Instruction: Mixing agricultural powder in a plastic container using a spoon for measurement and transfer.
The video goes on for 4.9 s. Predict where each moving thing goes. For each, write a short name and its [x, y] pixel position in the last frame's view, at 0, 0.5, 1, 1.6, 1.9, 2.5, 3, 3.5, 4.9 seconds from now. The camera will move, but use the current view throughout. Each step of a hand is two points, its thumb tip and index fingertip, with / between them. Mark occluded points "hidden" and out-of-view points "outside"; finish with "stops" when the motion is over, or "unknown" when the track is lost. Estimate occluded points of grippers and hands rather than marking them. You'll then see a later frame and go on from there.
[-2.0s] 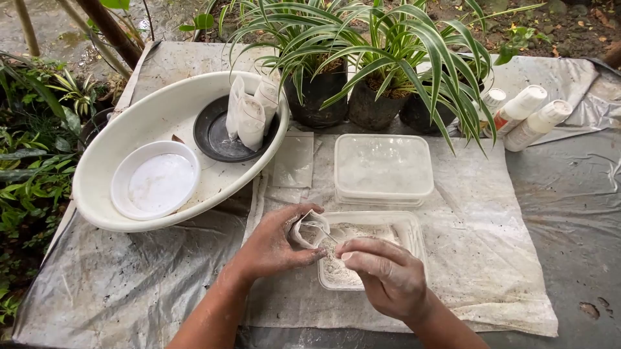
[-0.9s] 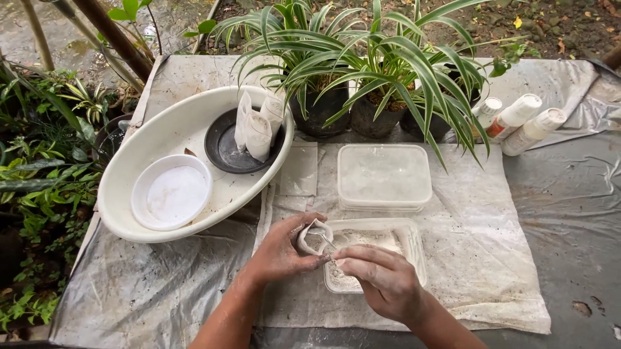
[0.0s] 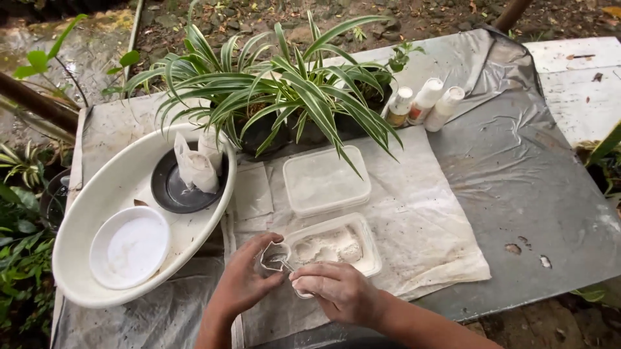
small white fabric pouch: [276, 257] [291, 239] [292, 245] stops
metal spoon: [288, 268] [300, 255] [304, 254] [352, 239] [351, 239] [335, 245] [306, 257] [302, 258] [300, 252]
left hand: [284, 274]/[282, 241] [309, 246]/[294, 224] [310, 246]/[300, 229] [308, 250]/[298, 228] [308, 249]/[297, 226] [307, 252]/[298, 228] [309, 250]/[295, 230] [309, 248]/[295, 230] [306, 253]/[295, 228]
right hand: [310, 287]/[296, 285] [317, 283]/[309, 279] [317, 277]/[308, 272] [365, 246]/[362, 236] [363, 242]/[358, 236] [358, 255]/[354, 244] [332, 284]/[325, 280] [324, 279]/[317, 277] [320, 278]/[310, 275]

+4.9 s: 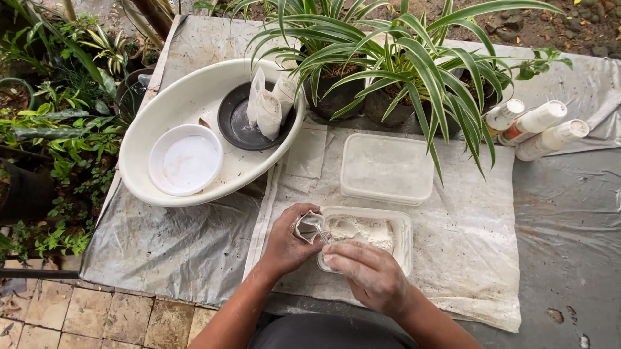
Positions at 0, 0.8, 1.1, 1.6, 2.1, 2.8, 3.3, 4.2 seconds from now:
metal spoon: [322, 236] [365, 239] [385, 236] [381, 234] [391, 233] [326, 233] [320, 236] [321, 233]
right hand: [337, 264]/[328, 260] [397, 265]/[390, 257] [399, 243]/[396, 233] [393, 242]/[388, 232] [407, 236]/[402, 229] [340, 251]/[333, 245] [338, 250]/[331, 246] [335, 250]/[328, 243]

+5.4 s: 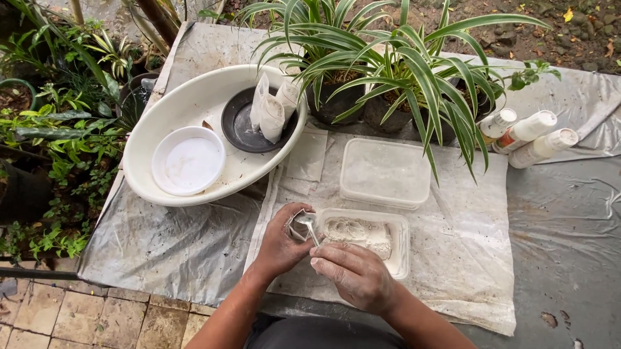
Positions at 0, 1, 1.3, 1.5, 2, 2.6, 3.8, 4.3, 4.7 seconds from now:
metal spoon: [313, 236] [311, 244] [310, 248] [309, 249] [313, 253] [381, 233] [330, 238] [373, 235] [367, 234]
right hand: [323, 270]/[315, 262] [324, 277]/[316, 270] [322, 282]/[315, 275] [325, 285]/[316, 278] [325, 281]/[321, 275] [398, 240]/[395, 231] [347, 257]/[341, 248] [389, 243]/[385, 234] [382, 236]/[377, 230]

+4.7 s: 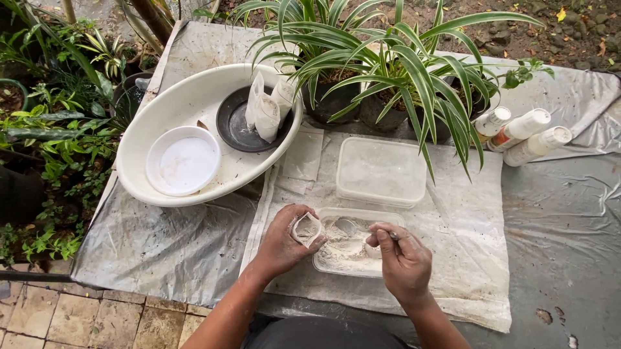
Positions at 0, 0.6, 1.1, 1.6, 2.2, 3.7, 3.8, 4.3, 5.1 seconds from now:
metal spoon: [365, 231] [351, 230] [316, 244] [315, 238] [316, 237] [314, 236] [311, 241] [308, 251] [310, 247]
right hand: [380, 233]/[375, 227] [372, 240]/[366, 231] [331, 263]/[323, 259] [333, 258]/[322, 255] [329, 265]/[322, 260] [325, 265]/[318, 259] [329, 277]/[320, 270] [321, 283]/[313, 278] [323, 270]/[318, 265]

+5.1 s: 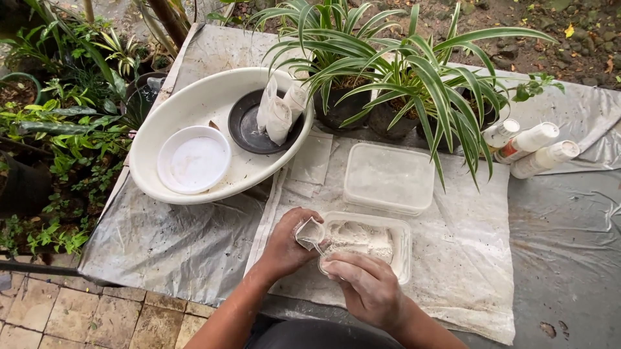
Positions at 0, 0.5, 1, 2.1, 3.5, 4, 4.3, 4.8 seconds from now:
small white fabric pouch: [310, 234] [310, 233] [311, 233] [313, 229] [297, 212] [309, 231] [310, 231] [313, 218]
metal spoon: [319, 249] [320, 242] [322, 240] [380, 236] [379, 238] [378, 235] stops
left hand: [329, 241]/[321, 224] [331, 245]/[321, 225] [329, 244]/[322, 224] [330, 235]/[323, 220] [294, 238]/[297, 226] [313, 253]/[309, 252] [316, 256]/[313, 244] [313, 240]/[308, 233]
right hand: [332, 273]/[327, 267] [333, 268]/[324, 263] [337, 267]/[327, 260] [395, 243]/[388, 235] [395, 243]/[387, 235] [391, 241]/[384, 233] stops

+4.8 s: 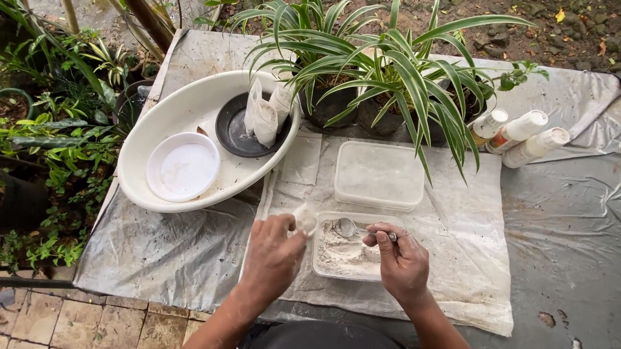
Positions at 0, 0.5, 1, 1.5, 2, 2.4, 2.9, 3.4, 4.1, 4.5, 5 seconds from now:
metal spoon: [365, 231] [361, 233] [382, 233] [326, 227] [316, 237] [316, 236] [316, 231] [316, 232] [377, 239] [371, 240] [380, 237]
left hand: [305, 241]/[300, 234] [311, 239]/[309, 233] [326, 237]/[316, 201] [322, 231]/[314, 211] [326, 231]/[314, 207] [325, 234]/[314, 210] [329, 232]/[316, 212] [329, 236]/[318, 211] [323, 235]/[314, 215] stops
right hand: [379, 235]/[373, 228] [373, 236]/[367, 230] [411, 235]/[402, 230] [339, 237]/[335, 226] [330, 258]/[320, 253] [335, 260]/[327, 257] [327, 257]/[321, 253] [329, 260]/[321, 254] [395, 244]/[389, 237] [386, 245]/[380, 236] [414, 238]/[406, 232]

